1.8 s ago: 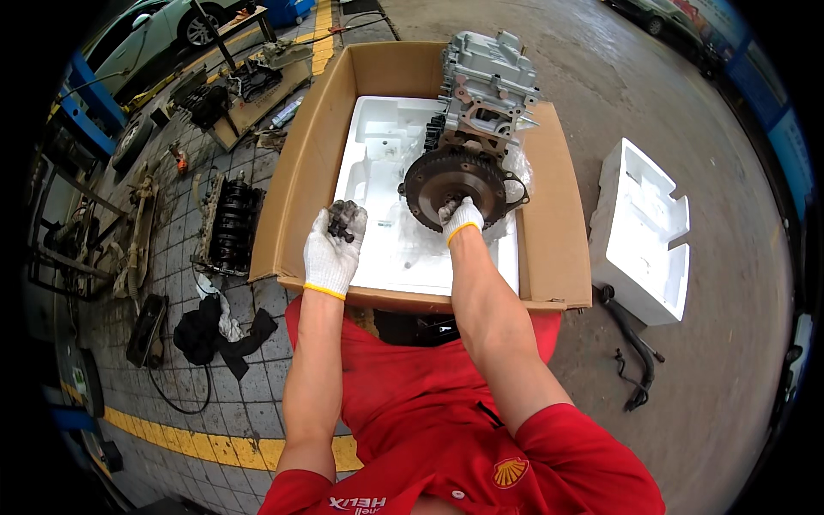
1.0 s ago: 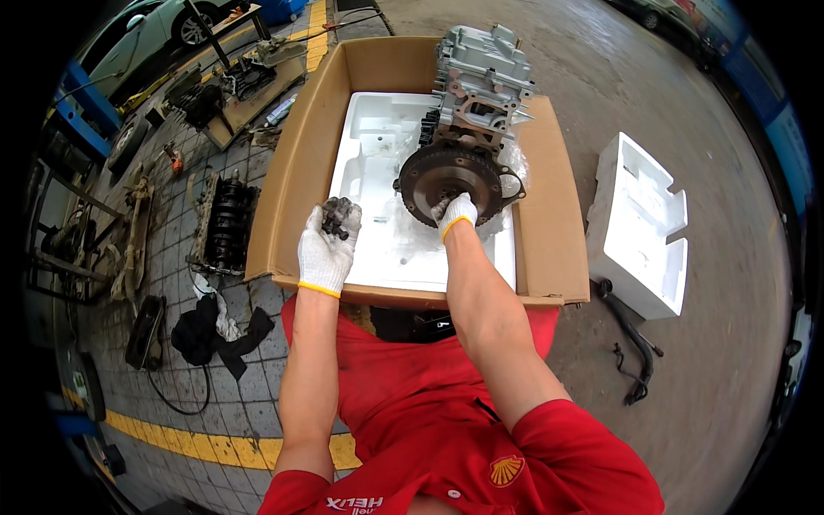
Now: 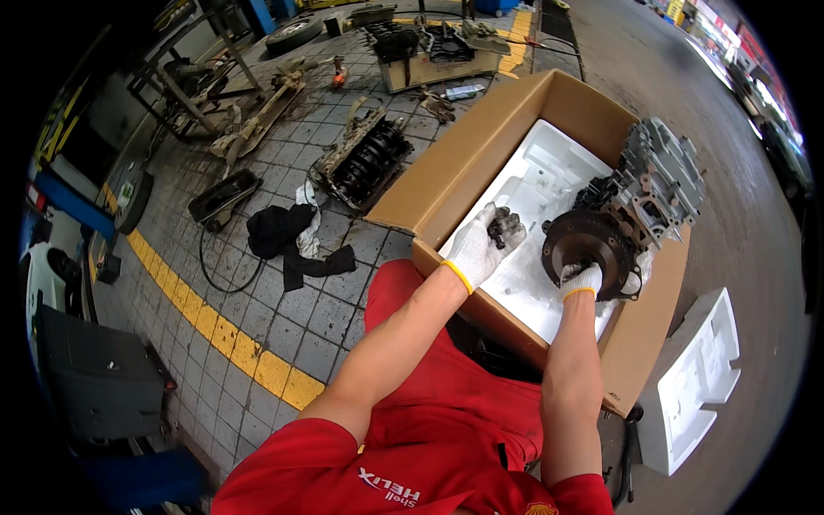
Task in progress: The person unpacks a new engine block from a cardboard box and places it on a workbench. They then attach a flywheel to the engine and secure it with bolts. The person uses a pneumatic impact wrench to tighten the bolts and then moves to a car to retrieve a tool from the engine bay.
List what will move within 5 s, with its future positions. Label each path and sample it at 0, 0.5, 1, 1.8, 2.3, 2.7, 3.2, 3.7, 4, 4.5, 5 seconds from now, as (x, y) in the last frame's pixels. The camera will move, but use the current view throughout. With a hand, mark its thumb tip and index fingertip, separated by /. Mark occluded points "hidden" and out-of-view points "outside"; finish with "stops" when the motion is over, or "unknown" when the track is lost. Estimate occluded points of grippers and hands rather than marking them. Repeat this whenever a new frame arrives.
handful of dark bolts: (498, 229) (486, 221) (478, 220) (482, 223) (481, 222) (482, 222) (483, 223) (483, 224) (486, 225) (492, 228) (503, 234)
left hand: (487, 203)/(504, 212) (468, 199)/(489, 200) (468, 198)/(486, 203) (470, 201)/(490, 210) (469, 201)/(489, 210) (471, 201)/(490, 209) (471, 201)/(491, 211) (471, 200)/(491, 210) (479, 205)/(493, 211) (485, 208)/(501, 211) (501, 214)/(511, 212)
right hand: (597, 262)/(585, 259) (496, 240)/(501, 228) (559, 255)/(557, 254) (581, 268)/(583, 269) (582, 270)/(580, 269) (581, 269)/(580, 267) (581, 269)/(579, 263) (579, 268)/(573, 265) (580, 270)/(574, 263) (573, 250)/(567, 247) (507, 231)/(500, 224)

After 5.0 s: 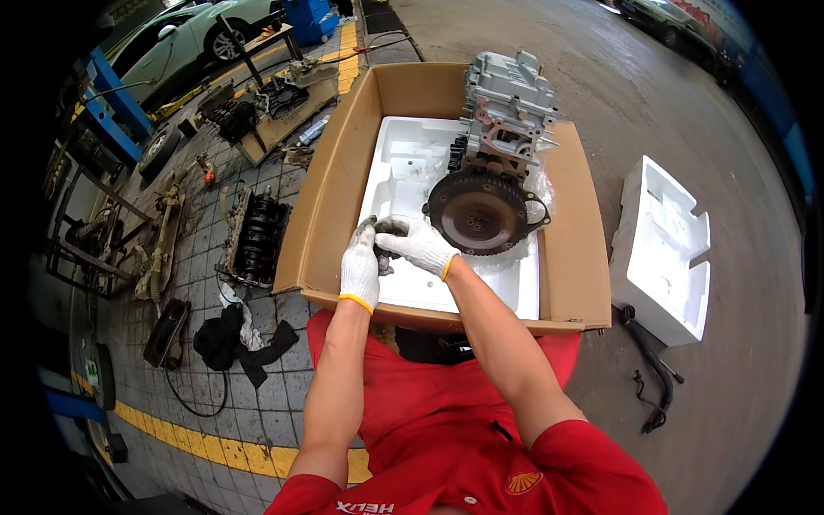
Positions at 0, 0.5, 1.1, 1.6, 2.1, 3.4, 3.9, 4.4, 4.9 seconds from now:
left hand: (368, 227)/(379, 219) (368, 228)/(379, 224) (358, 222)/(383, 228) (354, 223)/(383, 226) (372, 212)/(398, 219) (357, 220)/(387, 224) (355, 221)/(383, 225) (357, 229)/(368, 223) (350, 228)/(362, 222)
right hand: (378, 238)/(373, 235) (461, 216)/(461, 218) (469, 212)/(464, 216) (469, 213)/(462, 215) (487, 208)/(475, 208) (476, 211)/(467, 217) (476, 210)/(464, 218) (380, 232)/(384, 224) (424, 207)/(421, 213)

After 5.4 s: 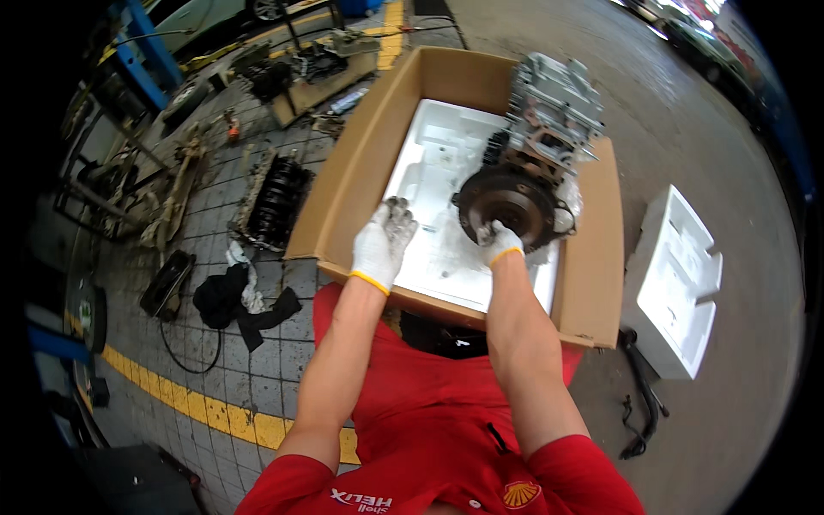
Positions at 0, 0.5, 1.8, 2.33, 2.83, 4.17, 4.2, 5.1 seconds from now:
right hand: (495, 221)/(492, 222) (500, 220)/(497, 220) (500, 217)/(491, 214) (497, 219)/(489, 217) (495, 221)/(490, 221) (404, 223)/(399, 214) (405, 223)/(400, 213) (499, 225)/(496, 226)

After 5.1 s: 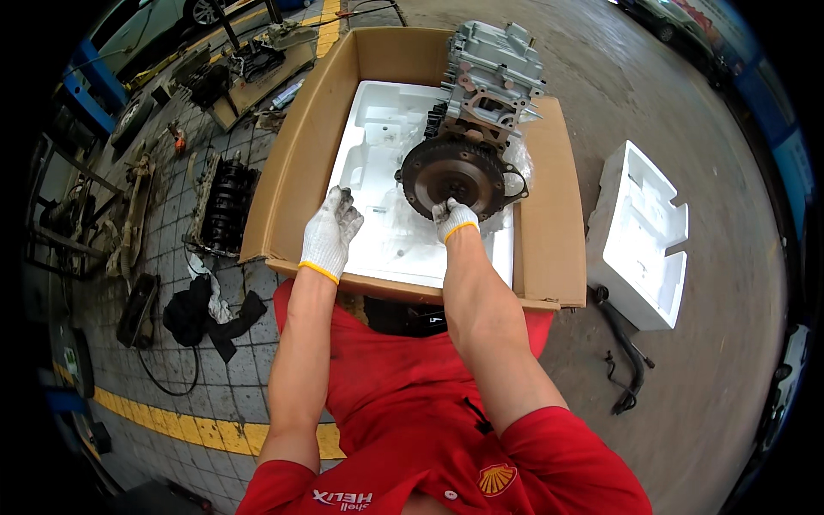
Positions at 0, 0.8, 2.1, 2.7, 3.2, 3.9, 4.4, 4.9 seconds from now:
left hand: (332, 189)/(347, 193) (332, 191)/(347, 193) (333, 189)/(349, 193) (333, 189)/(349, 193) (338, 191)/(353, 193) (346, 186)/(361, 189) (340, 188)/(355, 190) (390, 250)/(369, 244)

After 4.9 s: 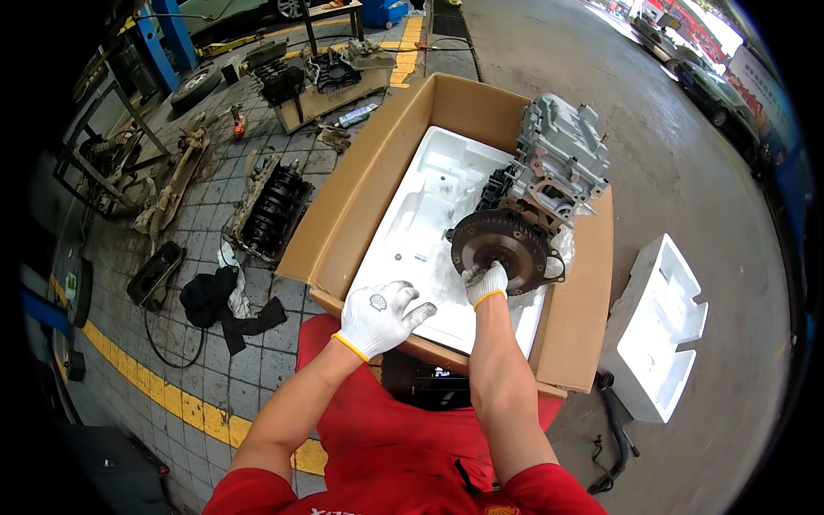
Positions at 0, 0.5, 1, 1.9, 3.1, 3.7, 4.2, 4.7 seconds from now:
left hand: (431, 311)/(413, 299) (423, 312)/(407, 303) (394, 464)/(357, 443) (579, 432)/(544, 440) (584, 155)/(560, 173) (602, 103)/(599, 116) (549, 58)/(548, 72) (450, 2)/(444, 12)
right hand: (494, 261)/(481, 259) (513, 305)/(502, 313) outside (719, 431)/(711, 443) (718, 153)/(723, 158) (619, 68)/(622, 71) (522, 12)/(522, 19) (545, 26)/(545, 28)

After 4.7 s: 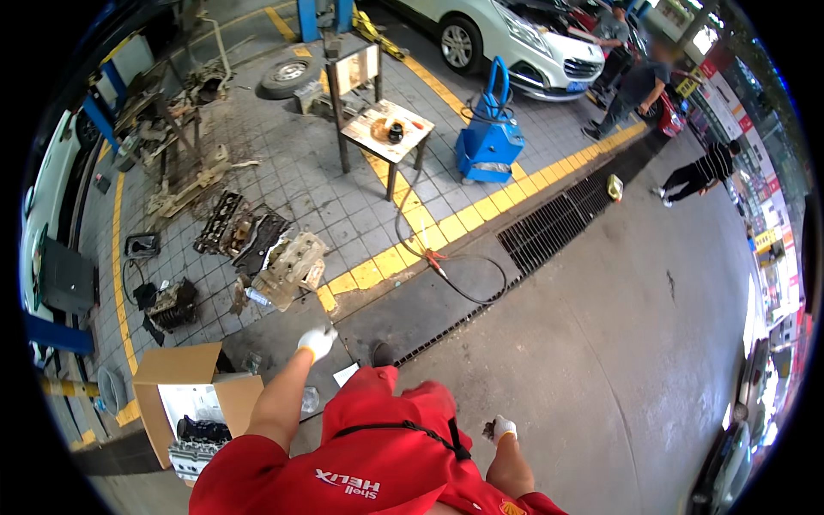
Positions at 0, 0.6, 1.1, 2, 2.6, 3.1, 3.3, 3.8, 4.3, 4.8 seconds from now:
red air blow gun with long nozzle: (433, 259) (433, 259) (433, 260) (414, 295) (427, 214) (426, 173) (433, 168) (439, 167) (430, 164) (447, 171)
black air hose: (503, 276) (503, 276) (503, 277) (495, 259) (462, 237) (504, 222) (459, 217) (466, 220) (458, 222) (469, 230)
left hand: (335, 330)/(325, 330) (344, 342)/(334, 347) (330, 376)/(328, 385) (413, 276)/(396, 272) (422, 158)/(430, 181) (427, 95)/(442, 115) (433, 90)/(450, 111) (440, 91)/(456, 109) (444, 89)/(455, 106) (458, 91)/(468, 110)
right hand: (496, 417)/(489, 420) (480, 297)/(480, 301) (439, 258)/(448, 264) (449, 274)/(451, 268) (466, 201)/(463, 206) (472, 168)/(466, 160) (482, 163)/(476, 158) (494, 160)/(486, 159) (503, 160)/(493, 162) (505, 171)/(501, 168)

